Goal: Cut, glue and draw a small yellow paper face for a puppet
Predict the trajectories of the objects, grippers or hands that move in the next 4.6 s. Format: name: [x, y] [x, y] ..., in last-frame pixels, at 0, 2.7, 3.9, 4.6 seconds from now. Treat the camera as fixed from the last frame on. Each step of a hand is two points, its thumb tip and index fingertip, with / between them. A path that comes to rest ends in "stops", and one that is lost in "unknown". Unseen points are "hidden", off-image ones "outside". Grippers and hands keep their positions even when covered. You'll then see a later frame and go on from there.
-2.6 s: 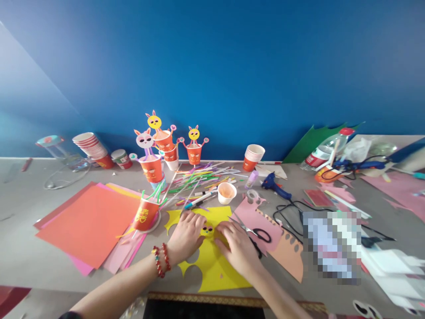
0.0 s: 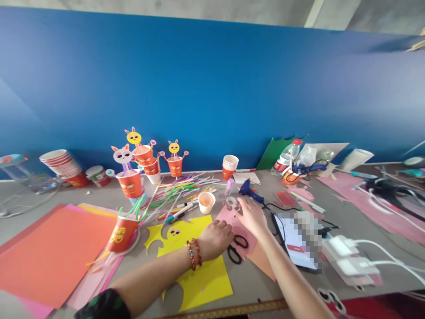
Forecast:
black-handled scissors: [233, 245] [228, 237] stops
peach paper sheet with cutouts: [263, 259] hidden [209, 270] [200, 252]
pink paper scrap with cutouts: [236, 225] [226, 220] stops
left hand: [229, 239]/[229, 240] [152, 242]/[160, 238] [187, 284]/[192, 261] [170, 246]/[173, 236]

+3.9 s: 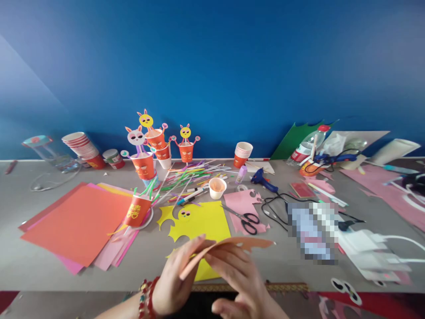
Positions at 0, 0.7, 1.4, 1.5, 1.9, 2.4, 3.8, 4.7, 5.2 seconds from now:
peach paper sheet with cutouts: [224, 247] [212, 233] [213, 229] stops
white pen with black tip: [195, 196] [195, 196] [195, 196] [195, 196] [195, 196] [195, 194] [222, 218] [243, 237] [238, 250]
left hand: [199, 259]/[205, 239] [182, 225]/[185, 216] [190, 235]/[198, 228] [190, 235]/[197, 228] [190, 236]/[198, 228] [185, 206]/[185, 206] [199, 227]/[201, 224] [197, 197]/[201, 195] [183, 244]/[192, 241]
right hand: [220, 300]/[211, 255] [237, 224]/[234, 209] [241, 216]/[236, 207] [244, 215]/[239, 211] [247, 212]/[244, 213] [233, 222]/[228, 223] [207, 215]/[205, 224] [230, 231]/[223, 223] [229, 242]/[218, 235]

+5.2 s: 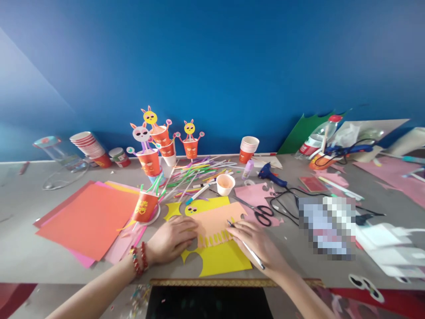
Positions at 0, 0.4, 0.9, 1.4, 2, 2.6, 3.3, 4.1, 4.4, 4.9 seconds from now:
white pen with black tip: [246, 245] [245, 239] [224, 221] [225, 227] [218, 230] [217, 224] [218, 228] stops
left hand: [191, 240]/[199, 237] [191, 243]/[199, 241] [194, 242]/[197, 226] [189, 247]/[198, 240] stops
right hand: [238, 237]/[226, 231] [228, 231]/[222, 227] [212, 213]/[210, 213] [210, 225]/[209, 227] [206, 228]/[209, 234] stops

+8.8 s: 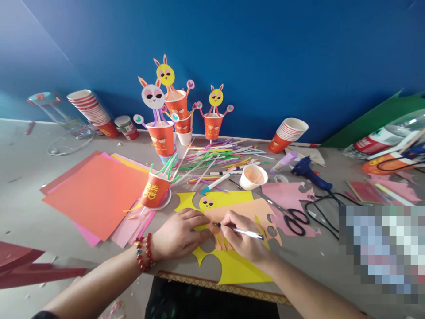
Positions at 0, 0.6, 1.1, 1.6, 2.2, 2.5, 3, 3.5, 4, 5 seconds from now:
right hand: [225, 224]/[228, 232] [226, 225]/[229, 233] [227, 225]/[231, 235] [228, 227]/[233, 235] [229, 229]/[235, 237] [229, 231]/[235, 238] [229, 232]/[235, 238] [230, 222]/[235, 231] stops

